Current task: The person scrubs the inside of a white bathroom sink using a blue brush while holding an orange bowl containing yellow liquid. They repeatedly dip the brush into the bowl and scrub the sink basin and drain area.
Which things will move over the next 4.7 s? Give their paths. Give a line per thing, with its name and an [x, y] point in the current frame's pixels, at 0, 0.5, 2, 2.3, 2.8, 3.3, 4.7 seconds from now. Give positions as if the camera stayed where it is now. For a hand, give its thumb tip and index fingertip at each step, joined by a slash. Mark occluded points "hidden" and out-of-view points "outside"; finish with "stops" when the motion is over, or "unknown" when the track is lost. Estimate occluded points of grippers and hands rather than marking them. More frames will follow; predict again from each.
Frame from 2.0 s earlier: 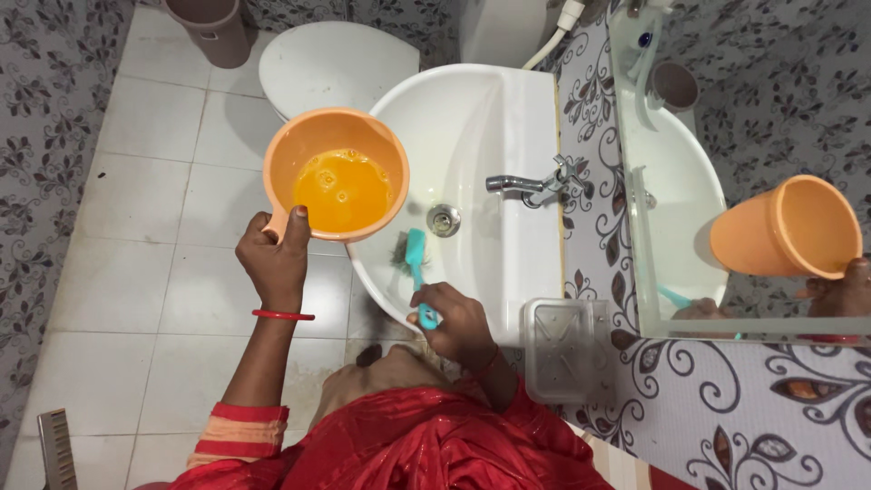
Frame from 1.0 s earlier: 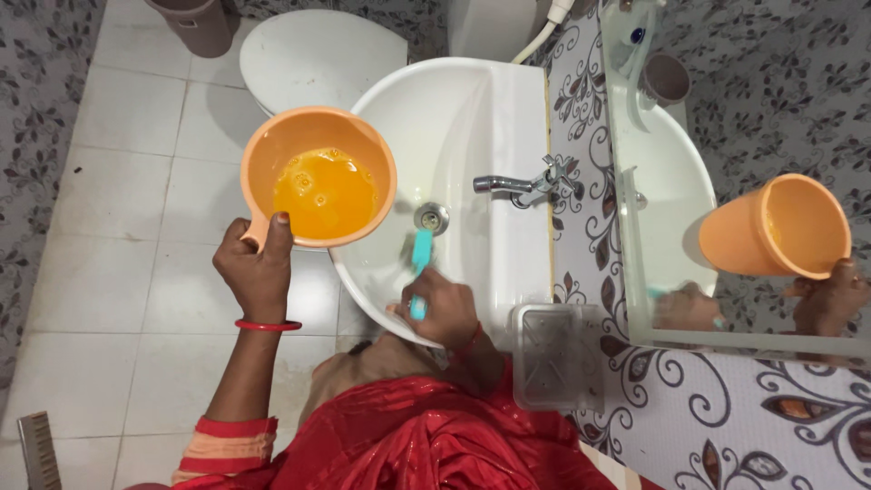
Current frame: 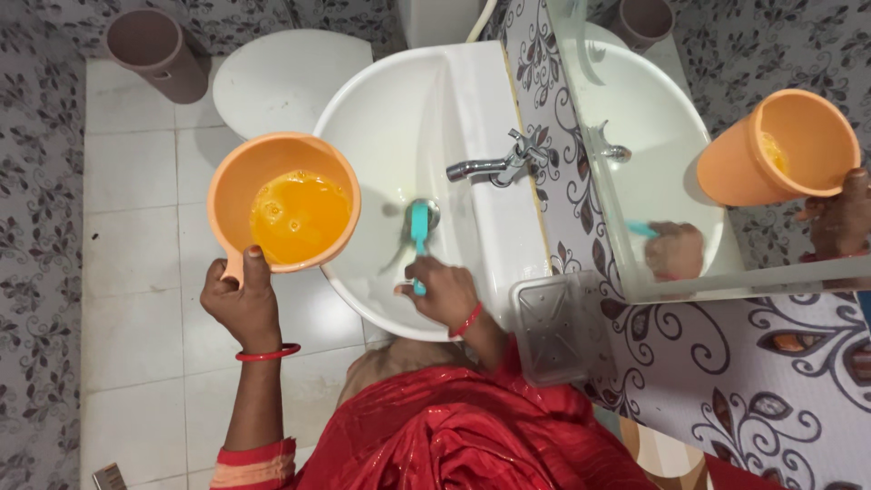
turquoise scrub brush: [419, 244] [393, 247] [412, 212] [421, 206] [370, 226] [415, 205] [411, 284]
right hand: [397, 290]/[409, 278] [388, 284]/[392, 268] [406, 268]/[391, 259] [408, 258]/[397, 251] [390, 271]/[377, 264] [403, 254]/[397, 250] [364, 319]/[384, 313]

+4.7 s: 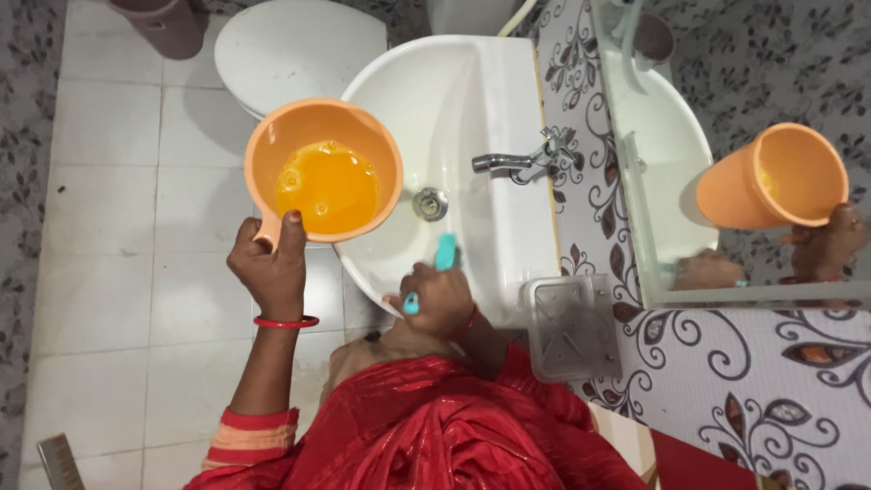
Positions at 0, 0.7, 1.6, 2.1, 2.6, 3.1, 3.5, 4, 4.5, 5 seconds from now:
turquoise scrub brush: [437, 267] [438, 239] [409, 248] [412, 229] [410, 216] [445, 183] [438, 206] [443, 201] [447, 237] [449, 263]
right hand: [388, 297]/[406, 293] [408, 283]/[422, 278] [399, 291]/[414, 279] [403, 283]/[415, 270] [393, 247]/[401, 237] [421, 234]/[415, 226] [416, 250]/[409, 245] [424, 250]/[427, 245] [428, 291]/[427, 281] [417, 298]/[424, 290]

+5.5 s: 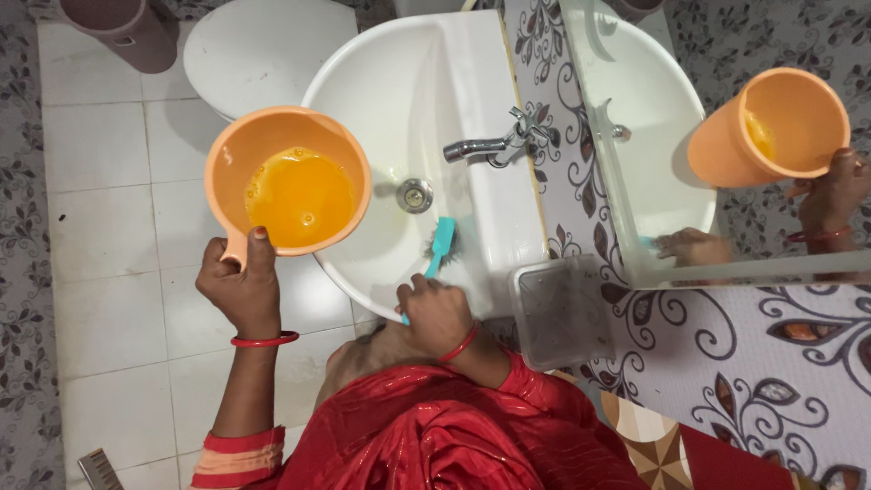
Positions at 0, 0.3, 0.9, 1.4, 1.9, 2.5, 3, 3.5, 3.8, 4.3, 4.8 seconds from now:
turquoise scrub brush: [433, 263] [421, 266] [388, 239] [387, 237] [423, 204] [401, 194] [391, 235] [396, 265] [405, 277] [429, 230] [403, 263]
left hand: [259, 228]/[250, 259] [269, 230]/[257, 260] [271, 235]/[262, 261] [276, 233]/[259, 263] [260, 237]/[255, 263] [272, 238]/[261, 267] [273, 232]/[260, 268] [271, 233]/[256, 266] [261, 231]/[251, 269] [251, 235]/[247, 266] [254, 234]/[252, 263]
right hand: [400, 305]/[406, 297] [413, 318]/[406, 312] [391, 283]/[387, 281] [374, 268]/[380, 254] [407, 254]/[401, 244] [382, 258]/[393, 243] [380, 274]/[383, 261] [379, 285]/[396, 283] [384, 298]/[395, 297] [398, 285]/[408, 282] [390, 303]/[396, 295]

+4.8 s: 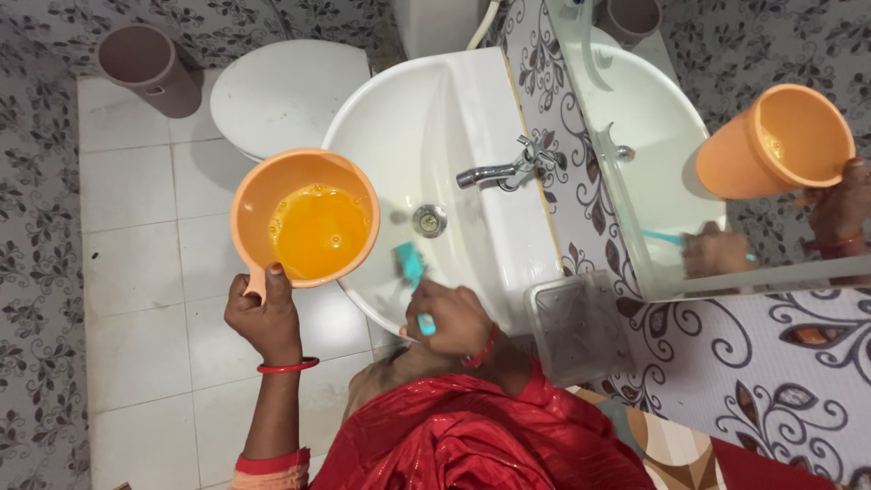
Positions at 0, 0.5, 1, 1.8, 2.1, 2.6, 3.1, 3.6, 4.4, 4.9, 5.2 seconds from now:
turquoise scrub brush: [415, 282] [399, 255] [414, 209] [410, 222] [433, 258] [438, 244] [430, 255] [400, 287] [398, 292] [424, 273] [423, 278]
right hand: [404, 321]/[411, 314] [399, 300]/[404, 289] [393, 270]/[404, 257] [398, 280]/[405, 266] [400, 305]/[411, 292] [409, 297]/[418, 290] [413, 316]/[421, 307] [395, 307]/[402, 298] [399, 301]/[408, 296] [430, 287]/[442, 290] [415, 306]/[429, 312]

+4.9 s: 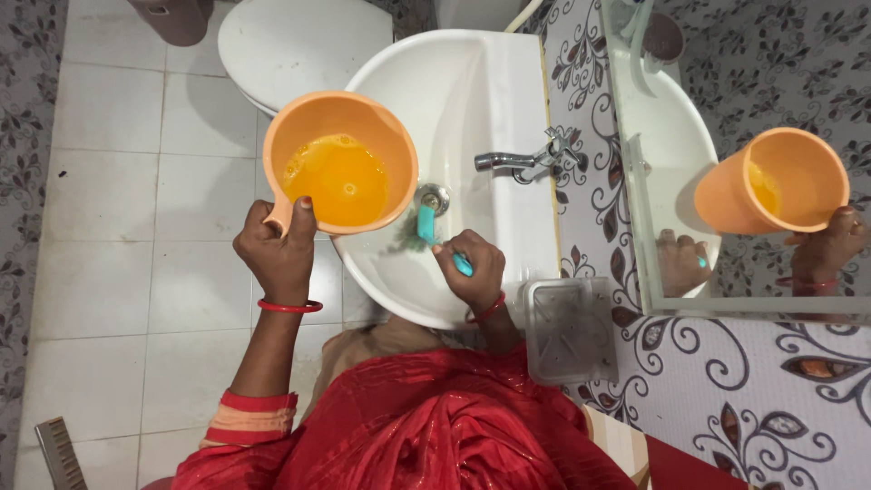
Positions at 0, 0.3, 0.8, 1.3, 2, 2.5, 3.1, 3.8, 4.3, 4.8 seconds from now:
turquoise scrub brush: [438, 242] [438, 247] [441, 267] [445, 252] [435, 240] [444, 209] [418, 254] [421, 246] [401, 238] [427, 220]
right hand: [442, 257]/[452, 263] [425, 273]/[437, 281] [402, 300]/[415, 298] [413, 286]/[426, 285] [406, 281]/[418, 273] [412, 266]/[424, 258] [400, 298]/[411, 284] [411, 298]/[414, 283] [411, 269]/[400, 262] [419, 279]/[416, 267]

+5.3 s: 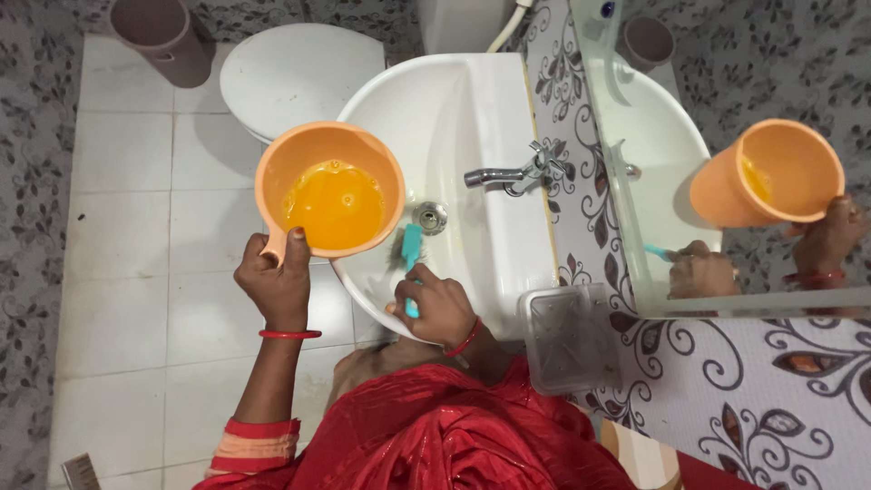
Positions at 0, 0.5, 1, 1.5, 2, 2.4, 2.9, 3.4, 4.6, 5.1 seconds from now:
turquoise scrub brush: [411, 264] [431, 229] [419, 261] [437, 226] [416, 257] [421, 241] [424, 251] [421, 242] [404, 271] [416, 232]
right hand: [390, 299]/[399, 290] [395, 289]/[408, 279] [389, 309]/[401, 293] [395, 277]/[404, 272] [393, 293]/[399, 285] [405, 294]/[402, 282] [402, 298]/[403, 287] [409, 301]/[401, 286] [396, 319]/[402, 307] [392, 293]/[401, 287]

